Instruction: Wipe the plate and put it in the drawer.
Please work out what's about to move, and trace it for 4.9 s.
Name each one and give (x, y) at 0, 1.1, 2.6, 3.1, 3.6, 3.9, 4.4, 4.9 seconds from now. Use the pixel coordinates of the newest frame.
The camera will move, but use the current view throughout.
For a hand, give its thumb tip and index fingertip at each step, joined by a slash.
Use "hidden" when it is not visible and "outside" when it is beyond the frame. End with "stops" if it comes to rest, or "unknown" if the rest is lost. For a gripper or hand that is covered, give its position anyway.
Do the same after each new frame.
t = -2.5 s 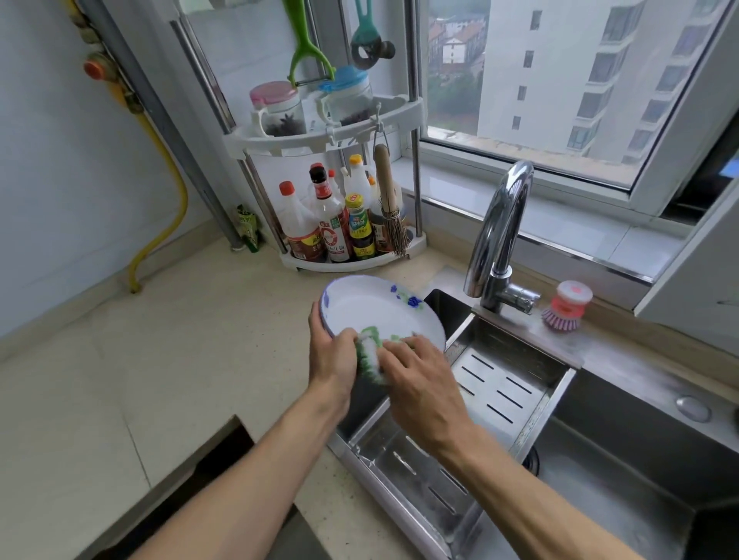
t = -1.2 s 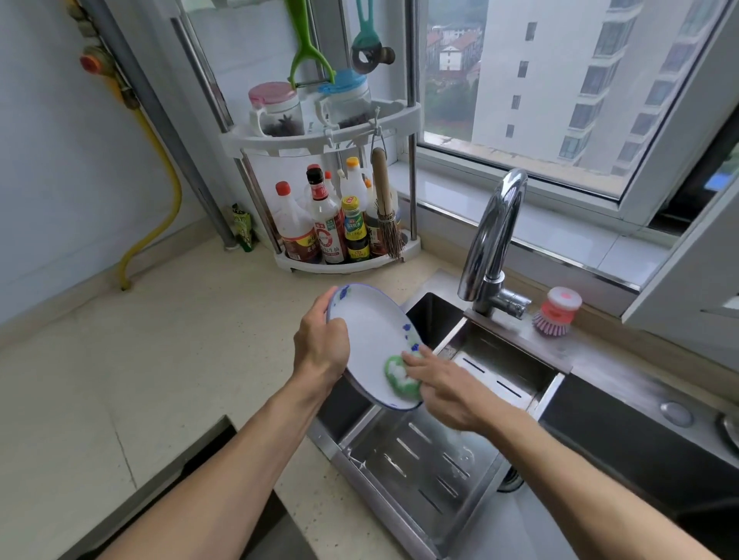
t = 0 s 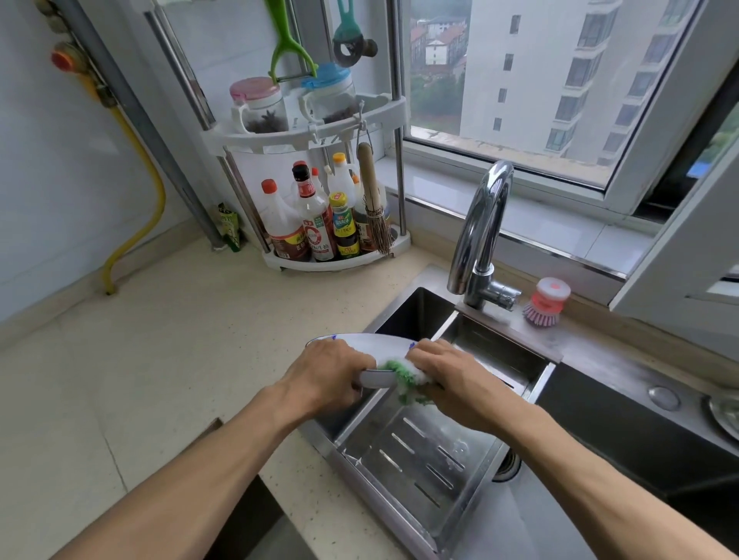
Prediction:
white plate with blue flowers: (367, 357) (362, 400) (361, 381) (366, 383) (356, 384) (357, 377) (368, 372) (356, 371)
green and white striped cloth: (405, 379) (370, 326) (393, 345) (425, 363) (388, 345) (392, 346) (429, 351) (390, 334)
left hand: (359, 375)/(366, 374) (385, 370)/(387, 333) (380, 377)/(370, 338) (375, 387)/(375, 340) (378, 380)/(374, 336) (373, 377)/(371, 334) (369, 379)/(371, 326) (378, 370)/(377, 334)
right hand: (412, 383)/(403, 376) (372, 325)/(360, 300) (397, 306)/(384, 293) (424, 308)/(426, 336) (395, 307)/(381, 292) (402, 302)/(386, 285) (419, 299)/(414, 329) (389, 287)/(368, 289)

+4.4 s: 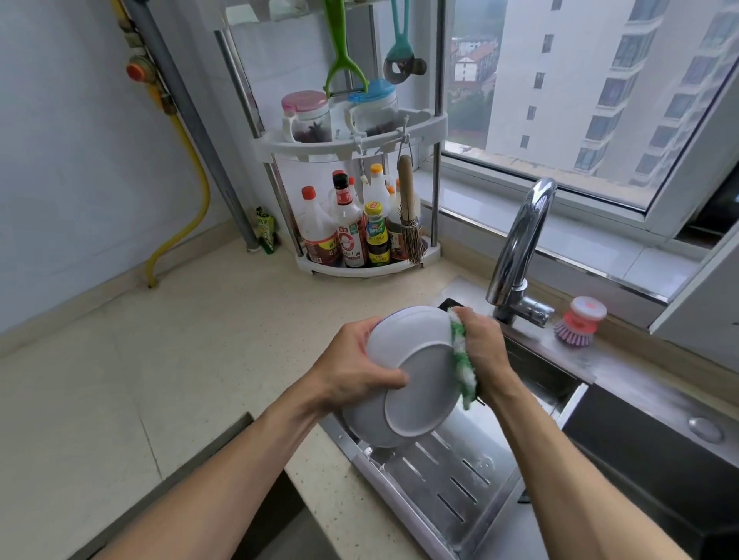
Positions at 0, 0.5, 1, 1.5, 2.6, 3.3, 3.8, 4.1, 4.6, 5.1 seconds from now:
white plate with blue flowers: (403, 376) (392, 374) (378, 369) (383, 391) (383, 355) (369, 318) (377, 348) (396, 364) (393, 394) (395, 326)
green and white striped cloth: (463, 360) (425, 341) (415, 326) (439, 369) (415, 366) (391, 362) (407, 346) (419, 346) (410, 360) (409, 378)
left hand: (406, 382)/(408, 331) (414, 375)/(414, 339) (400, 366)/(398, 337) (404, 383)/(405, 352) (391, 338)/(373, 311) (370, 294)/(341, 289) (380, 324)/(360, 313) (400, 340)/(383, 324) (405, 364)/(399, 342) (405, 314)/(382, 302)
right hand: (454, 308)/(450, 337) (427, 294)/(405, 295) (407, 307)/(395, 283) (408, 304)/(422, 328) (432, 306)/(413, 322) (409, 328)/(425, 317) (406, 321)/(412, 286) (419, 312)/(424, 279) (405, 324)/(385, 299) (434, 348)/(419, 353)

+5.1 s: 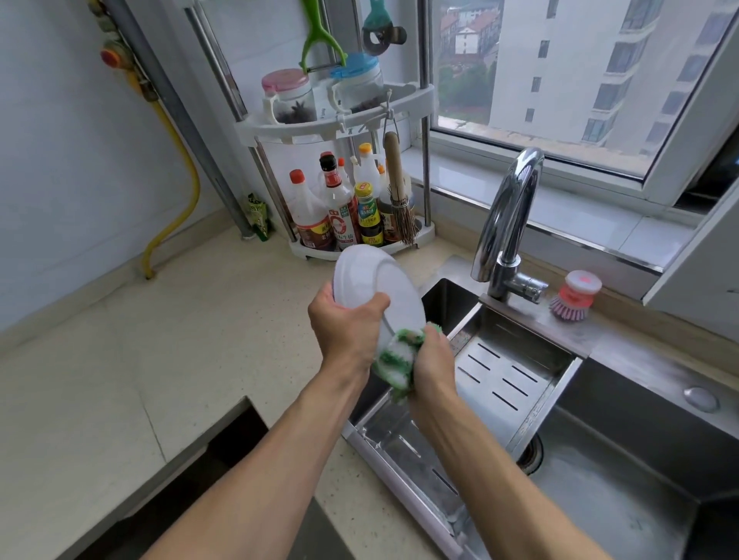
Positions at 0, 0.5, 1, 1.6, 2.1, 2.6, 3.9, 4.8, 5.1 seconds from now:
white plate with blue flowers: (379, 306) (370, 335) (325, 358) outside outside outside outside outside outside
green and white striped cloth: (398, 358) (433, 359) (337, 429) outside outside outside outside outside outside
left hand: (389, 294)/(364, 283) (345, 328)/(329, 328) (284, 368)/(283, 339) outside outside outside outside outside outside
right hand: (422, 327)/(409, 332) (407, 318)/(409, 315) (307, 414)/(291, 392) outside outside outside outside outside outside

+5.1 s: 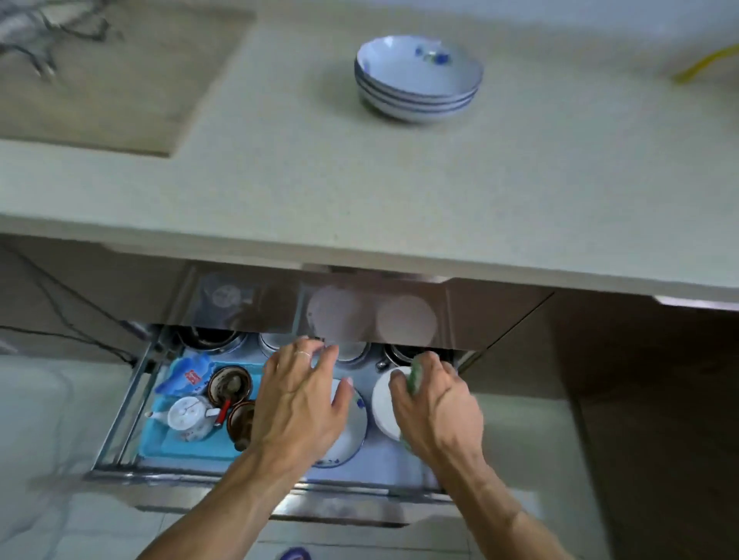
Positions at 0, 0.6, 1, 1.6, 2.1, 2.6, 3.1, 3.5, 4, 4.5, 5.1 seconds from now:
green and white striped cloth: (415, 381) (536, 208) (491, 131) (494, 141) (494, 135) (649, 112) outside outside outside outside outside
white plate with blue flowers: (418, 66) (418, 66) (418, 66) (421, 79) (429, 74) (570, 13) outside outside outside outside outside
left hand: (344, 381)/(326, 366) (378, 153)/(352, 141) (379, 53)/(361, 48) (375, 90)/(369, 91) (379, 93)/(377, 90) (517, 20)/outside outside outside outside outside outside
right hand: (398, 366)/(413, 370) (510, 107)/(520, 153) (470, 64)/(487, 101) (459, 95)/(486, 107) (475, 94)/(485, 108) (633, 53)/(634, 71) outside outside outside outside outside

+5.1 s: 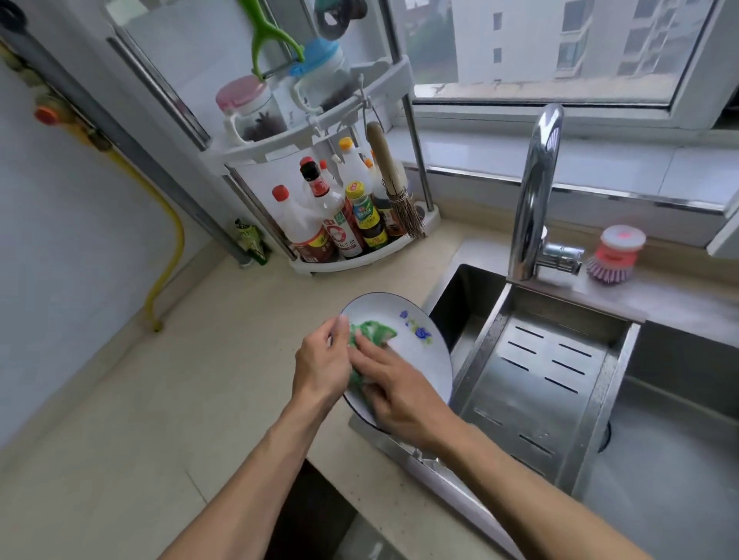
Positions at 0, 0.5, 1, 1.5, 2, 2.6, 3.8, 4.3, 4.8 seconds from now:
green and white striped cloth: (368, 343) (371, 308) (387, 305) (354, 339) (366, 328) (377, 355) (392, 326) (374, 322) (406, 292)
white plate with blue flowers: (395, 359) (407, 355) (402, 368) (403, 360) (406, 345) (401, 351) (398, 350) (406, 360) (411, 361)
left hand: (342, 313)/(354, 339) (345, 311)/(365, 331) (346, 319)/(348, 353) (335, 316)/(363, 331) (337, 296)/(362, 315) (347, 305)/(357, 339) (346, 301)/(350, 336) (348, 304)/(367, 332) (361, 296)/(359, 333)
right hand: (367, 383)/(336, 345) (375, 319)/(366, 300) (388, 315)/(386, 289) (350, 347)/(338, 327) (359, 338)/(345, 324) (372, 364)/(357, 356) (395, 326)/(385, 317) (376, 350)/(359, 324) (428, 317)/(405, 294)

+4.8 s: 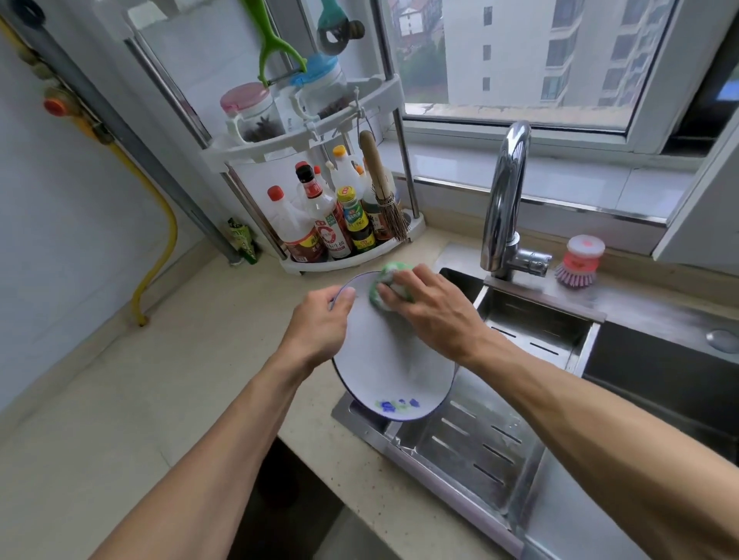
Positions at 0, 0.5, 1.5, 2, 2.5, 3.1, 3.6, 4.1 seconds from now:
green and white striped cloth: (390, 285) (393, 338) (360, 329) (413, 277) (369, 369) (428, 358) (458, 325) (374, 321)
white plate with blue flowers: (393, 345) (366, 335) (368, 315) (366, 330) (355, 309) (381, 339) (401, 363) (391, 388)
left hand: (349, 285)/(346, 318) (327, 283)/(340, 301) (315, 276)/(327, 298) (312, 282)/(330, 290) (296, 276)/(309, 308) (331, 306)/(334, 332) (401, 375)/(396, 340) (410, 356)/(399, 324)
right hand: (410, 309)/(390, 286) (396, 345)/(387, 334) (364, 345)/(340, 334) (416, 312)/(394, 298) (377, 389)/(352, 358) (429, 362)/(430, 356) (441, 326)/(436, 298) (377, 317)/(369, 305)

